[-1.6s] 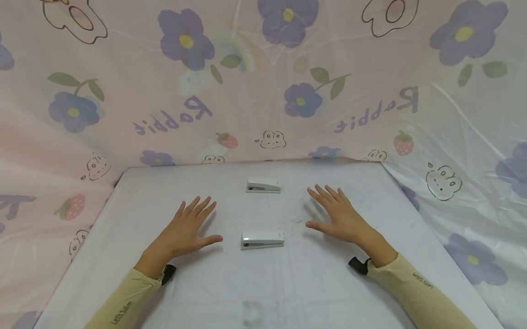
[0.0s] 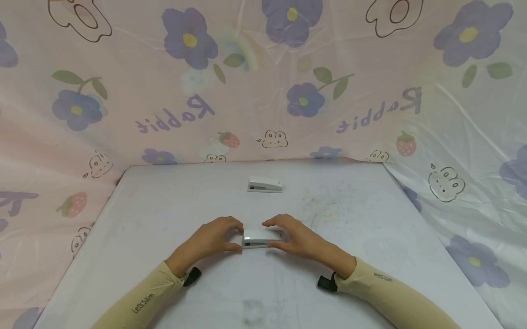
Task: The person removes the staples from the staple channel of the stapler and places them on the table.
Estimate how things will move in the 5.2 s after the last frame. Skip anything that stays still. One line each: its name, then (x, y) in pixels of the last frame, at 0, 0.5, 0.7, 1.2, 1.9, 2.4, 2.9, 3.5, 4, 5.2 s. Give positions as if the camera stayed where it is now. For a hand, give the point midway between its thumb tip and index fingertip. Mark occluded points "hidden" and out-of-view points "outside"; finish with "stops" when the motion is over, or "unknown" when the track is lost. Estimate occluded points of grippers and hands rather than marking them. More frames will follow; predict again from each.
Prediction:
right hand: (268, 238) (260, 238) (259, 238) (256, 240) (259, 237) (266, 232) (271, 230) (284, 230) (290, 230) (309, 236)

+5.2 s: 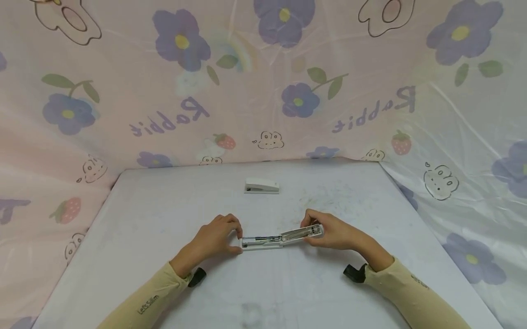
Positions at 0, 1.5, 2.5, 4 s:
right hand: (306, 237) (271, 243) (260, 249) (257, 242)

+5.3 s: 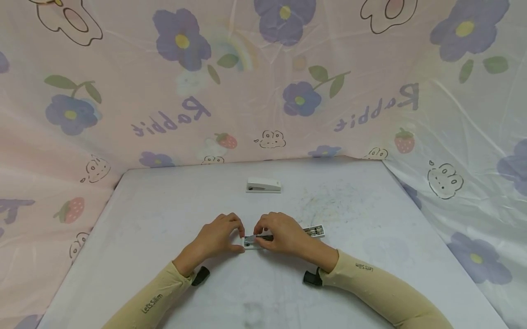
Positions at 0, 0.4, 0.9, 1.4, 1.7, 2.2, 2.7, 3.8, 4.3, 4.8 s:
strip of silver staples: (251, 238) (255, 237) (260, 239) (263, 249) (263, 252) (264, 259) stops
left hand: (244, 247) (244, 247) (244, 247) (244, 247) (244, 247) (244, 247) (244, 247) (244, 247) (244, 246) (242, 227)
right hand: (257, 240) (261, 238) (267, 240) (271, 249) (270, 253) (269, 260) (270, 263) (274, 264) (272, 261) (276, 237)

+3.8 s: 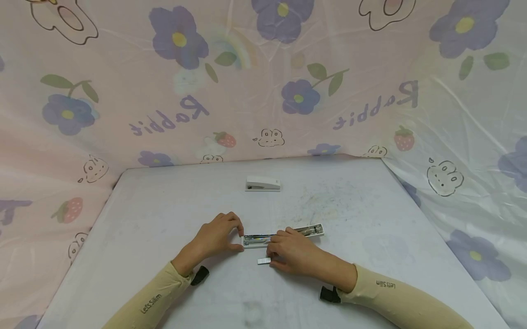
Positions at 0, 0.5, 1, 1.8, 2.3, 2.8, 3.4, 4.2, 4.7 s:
left hand: (243, 246) (243, 246) (242, 227) (239, 201) (241, 192) (244, 190) stops
right hand: (273, 263) (271, 260) (275, 236) (280, 196) (280, 185) (284, 178) (275, 176) (260, 180) (258, 183)

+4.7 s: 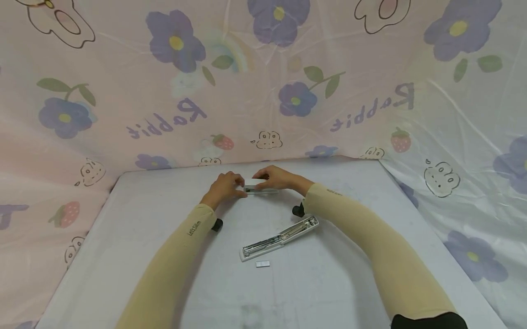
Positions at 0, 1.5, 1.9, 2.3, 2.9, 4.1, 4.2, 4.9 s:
right hand: (256, 185) (258, 179) (261, 178) (269, 174) (282, 173) (297, 180) (297, 182) (285, 177)

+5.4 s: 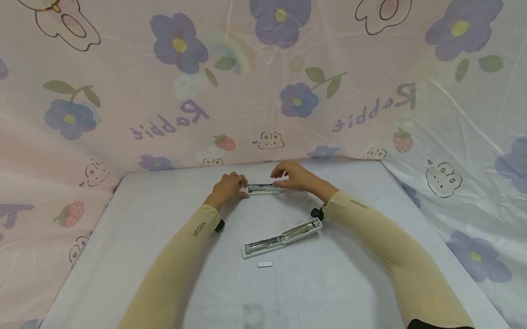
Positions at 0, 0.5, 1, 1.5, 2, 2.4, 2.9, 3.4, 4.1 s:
right hand: (275, 182) (267, 188) (264, 191) (263, 190) (261, 188) (261, 188) (258, 186) (258, 186) (263, 185)

